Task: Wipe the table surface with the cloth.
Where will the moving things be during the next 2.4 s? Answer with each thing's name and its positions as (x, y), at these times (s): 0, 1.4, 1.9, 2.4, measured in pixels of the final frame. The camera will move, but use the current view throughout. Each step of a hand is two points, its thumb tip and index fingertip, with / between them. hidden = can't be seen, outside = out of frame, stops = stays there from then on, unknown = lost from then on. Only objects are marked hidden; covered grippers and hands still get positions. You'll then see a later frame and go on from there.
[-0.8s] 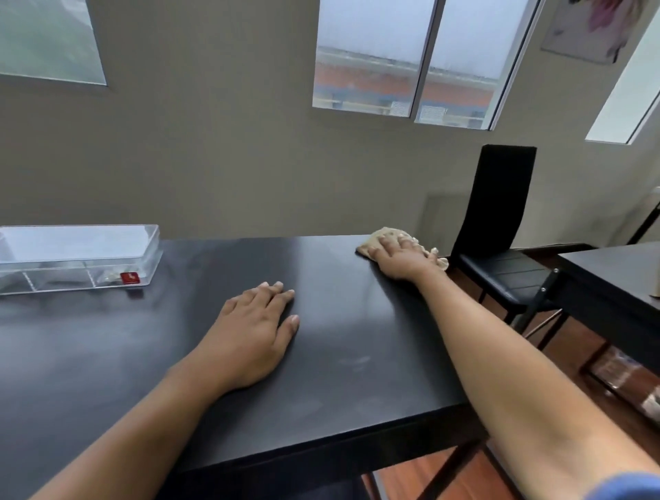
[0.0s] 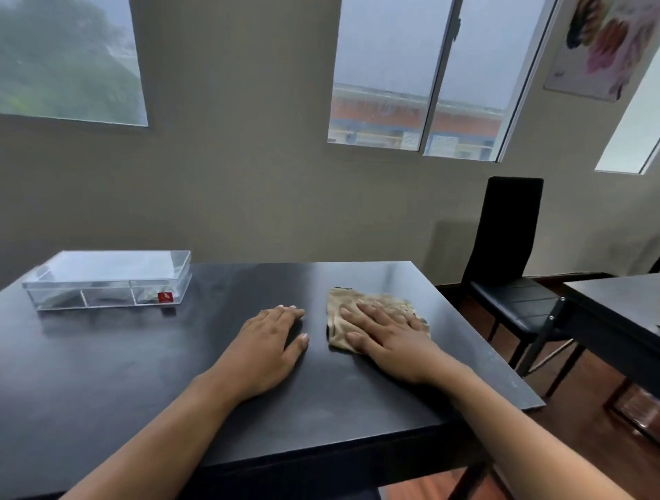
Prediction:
beige cloth: (369, 319) (461, 358) (440, 358) (435, 357)
left hand: (306, 333)/(303, 307) (394, 342)/(398, 311) (427, 366)/(428, 334) (424, 365)/(423, 332)
right hand: (353, 332)/(343, 307) (445, 378)/(426, 341) (444, 351)/(436, 324) (444, 351)/(436, 321)

